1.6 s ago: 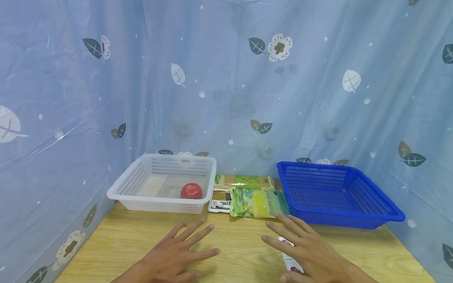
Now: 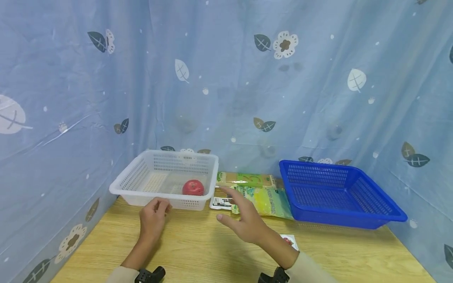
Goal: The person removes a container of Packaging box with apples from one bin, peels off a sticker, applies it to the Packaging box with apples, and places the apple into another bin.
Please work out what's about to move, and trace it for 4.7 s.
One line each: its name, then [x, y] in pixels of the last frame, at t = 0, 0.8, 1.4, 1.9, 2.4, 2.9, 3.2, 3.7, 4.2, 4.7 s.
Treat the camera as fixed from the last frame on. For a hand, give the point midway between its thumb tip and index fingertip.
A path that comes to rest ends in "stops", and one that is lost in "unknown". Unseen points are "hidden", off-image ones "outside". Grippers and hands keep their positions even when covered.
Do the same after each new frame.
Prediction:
clear plastic box with red apple: [186, 186] [186, 186] [186, 186] [182, 185] [179, 184] [178, 182] [178, 180] [182, 175] [189, 177] [203, 189]
left hand: [168, 204] [150, 196] stops
right hand: [219, 201] [186, 173] [191, 169] [193, 174] [193, 180] [195, 169] [196, 166] [203, 164] [216, 169] [231, 181]

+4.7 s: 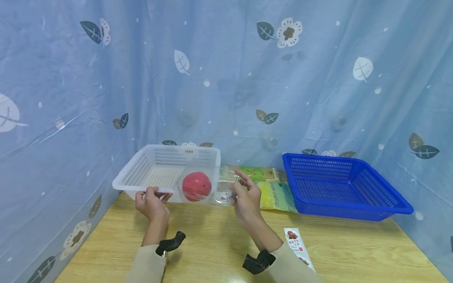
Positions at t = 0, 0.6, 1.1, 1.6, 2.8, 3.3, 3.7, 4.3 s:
clear plastic box with red apple: [207, 187] [223, 199] [239, 215] [246, 226] [247, 235] stops
left hand: [153, 189] [153, 189] [153, 189] [153, 190] [153, 189] [152, 190] [153, 190] [172, 196]
right hand: [234, 177] [253, 191] [267, 205] [274, 214] [274, 225] [273, 226] [279, 223] [294, 221]

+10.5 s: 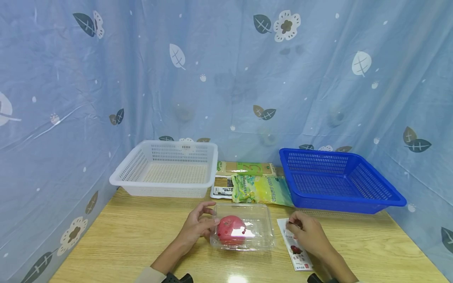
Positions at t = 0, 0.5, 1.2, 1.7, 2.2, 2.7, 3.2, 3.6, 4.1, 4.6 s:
fruit label sticker: [292, 226] [291, 225] [276, 211] [254, 213] [245, 218] stops
right hand: [291, 227] [291, 225] [277, 211] [253, 212] [246, 219] [246, 219] [245, 220] [244, 220] [245, 217] [247, 211]

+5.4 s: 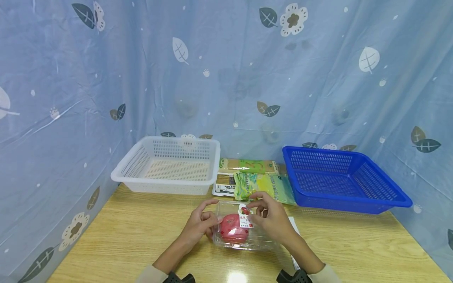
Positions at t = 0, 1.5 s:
right hand: [250, 209] [311, 179]

